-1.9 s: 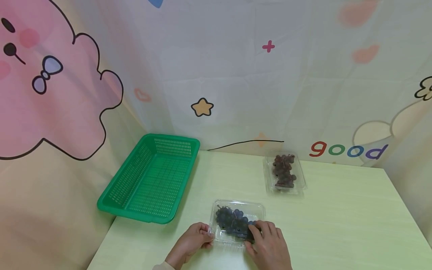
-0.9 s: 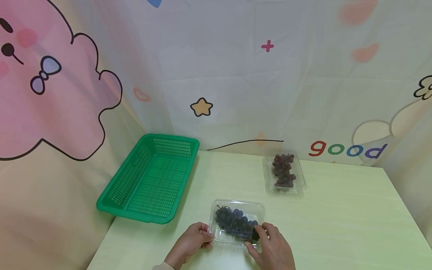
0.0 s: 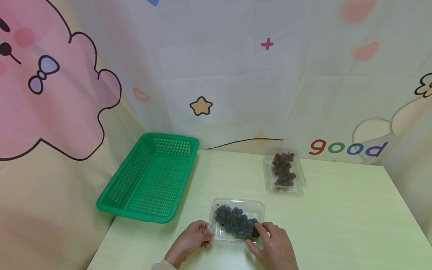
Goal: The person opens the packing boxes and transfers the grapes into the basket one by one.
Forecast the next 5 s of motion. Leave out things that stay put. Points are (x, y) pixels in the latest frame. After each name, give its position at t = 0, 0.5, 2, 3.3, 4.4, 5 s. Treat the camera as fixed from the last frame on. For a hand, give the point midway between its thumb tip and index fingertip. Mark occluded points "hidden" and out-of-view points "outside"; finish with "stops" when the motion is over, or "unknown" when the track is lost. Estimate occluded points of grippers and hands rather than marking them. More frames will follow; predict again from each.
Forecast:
clear plastic clamshell box: (236, 221) (236, 221) (236, 220) (236, 220) (236, 215) (236, 211)
right hand: (252, 228) (251, 226) (257, 219) (261, 201) (261, 189) (261, 185)

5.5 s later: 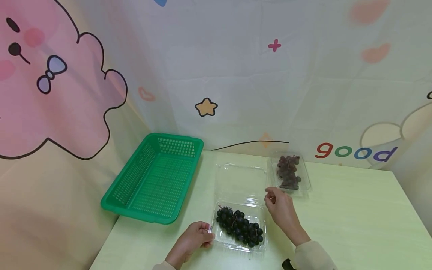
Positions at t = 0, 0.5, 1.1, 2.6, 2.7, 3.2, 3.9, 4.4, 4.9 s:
right hand: (265, 190) (264, 191) (264, 193) (263, 195) (263, 194) (263, 195) (264, 200) (265, 206) (264, 214)

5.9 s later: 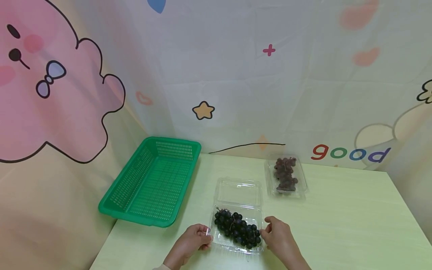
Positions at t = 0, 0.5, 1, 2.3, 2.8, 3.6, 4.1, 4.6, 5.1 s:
left hand: (215, 228) (215, 228) (214, 228) (214, 224) (212, 217) (216, 208) (220, 205) stops

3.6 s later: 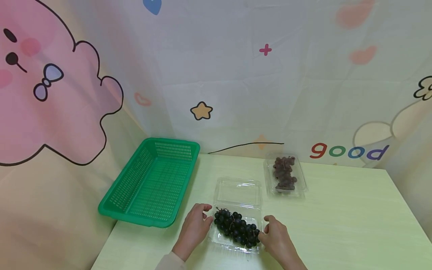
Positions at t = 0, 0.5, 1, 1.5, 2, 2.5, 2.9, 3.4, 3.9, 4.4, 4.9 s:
left hand: (215, 208) (219, 205) (220, 206) (221, 206) (220, 206) (219, 207) (217, 210) (223, 207) (229, 208) (232, 207) (232, 207)

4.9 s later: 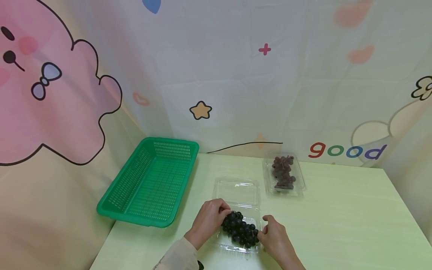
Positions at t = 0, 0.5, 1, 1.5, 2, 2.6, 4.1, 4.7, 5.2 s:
bunch of black grapes: (240, 229) (240, 229) (240, 227) (237, 217) (231, 210) (224, 203) (172, 175) (153, 174) (146, 177)
left hand: (232, 206) (234, 206) (236, 205) (235, 197) (231, 192) (224, 182) (169, 154) (152, 152) (145, 155)

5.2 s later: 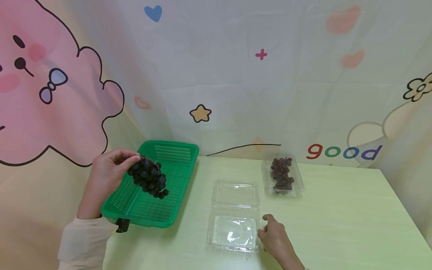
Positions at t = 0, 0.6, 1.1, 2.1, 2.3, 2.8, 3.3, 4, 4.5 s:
bunch of black grapes: (148, 177) (148, 185) (148, 190) (152, 202) (154, 201) (158, 200) (161, 192) (169, 187) (170, 185)
left hand: (147, 156) (148, 165) (150, 171) (154, 184) (158, 184) (161, 180) (167, 173) (173, 167) (175, 163)

